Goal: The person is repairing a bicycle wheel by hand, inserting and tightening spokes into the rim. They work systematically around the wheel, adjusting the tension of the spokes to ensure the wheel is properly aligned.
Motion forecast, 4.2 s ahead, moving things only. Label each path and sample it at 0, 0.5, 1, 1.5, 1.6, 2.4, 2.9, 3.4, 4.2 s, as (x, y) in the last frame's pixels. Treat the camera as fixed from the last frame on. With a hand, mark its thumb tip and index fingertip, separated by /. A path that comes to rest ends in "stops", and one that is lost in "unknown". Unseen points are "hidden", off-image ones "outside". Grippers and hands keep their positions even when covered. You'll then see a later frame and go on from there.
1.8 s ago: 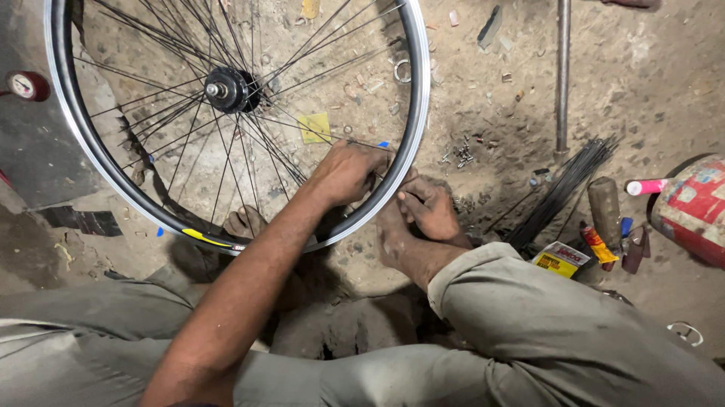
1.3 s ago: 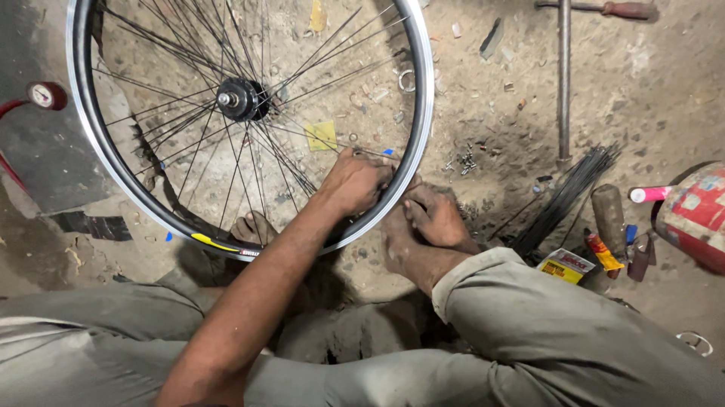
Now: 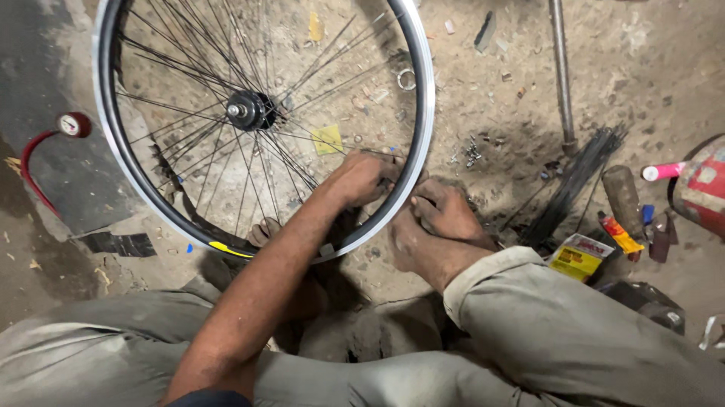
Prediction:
bicycle wheel with silver and black rim: (261, 96) (260, 96) (260, 96) (258, 95) (258, 94) (253, 96) (261, 100) (149, 119) (211, 172)
single thin metal spoke: hidden hidden hidden hidden hidden hidden (483, 122) (470, 151) (369, 376)
left hand: (385, 187)/(401, 179) (385, 186)/(402, 170) (386, 189)/(403, 171) (387, 185)/(400, 178) (387, 185)/(399, 179) (387, 181)/(403, 167) (387, 183)/(394, 178) (355, 162)/(365, 137) (246, 295)/(274, 272)
right hand: (417, 201)/(416, 198) (419, 200)/(424, 201) (419, 201)/(421, 197) (429, 207)/(432, 202) (431, 207)/(434, 201) (474, 170)/(476, 168) (475, 131)/(483, 132) outside (240, 348)/(223, 347)

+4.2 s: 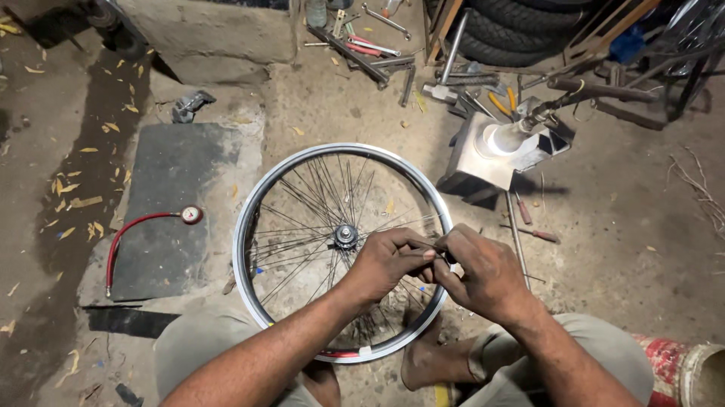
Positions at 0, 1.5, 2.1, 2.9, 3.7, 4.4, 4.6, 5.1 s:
bicycle wheel with silver and black rim: (343, 249) (343, 249) (343, 249) (343, 249) (343, 249) (343, 249) (343, 249) (350, 233)
single thin metal spoke: (487, 266) (512, 272) (498, 267) (501, 275) (502, 272) (494, 298) (493, 302) (487, 314)
left hand: (429, 254)/(433, 254) (417, 228)/(425, 227) (429, 229)/(433, 230) (432, 237)/(429, 243) (440, 245)/(434, 246) (381, 285)/(378, 283) (398, 298)/(396, 297) (419, 292)/(420, 294)
right hand: (436, 261)/(444, 248) (464, 258)/(458, 239) (463, 250)/(462, 241) (456, 253)/(456, 246) (459, 258)/(459, 252) (565, 259)/(558, 253) (486, 297)/(482, 288) (460, 306)/(457, 299)

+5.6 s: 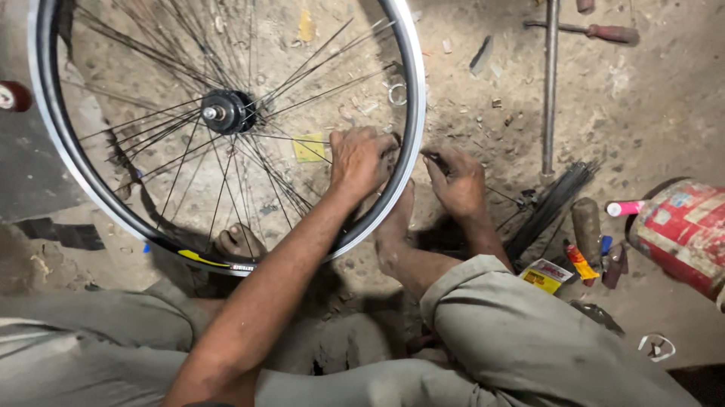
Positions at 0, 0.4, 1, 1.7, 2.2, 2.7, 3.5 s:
single thin metal spoke: (476, 180) (483, 168) (483, 158) (483, 153) (480, 154) (480, 164) (483, 172)

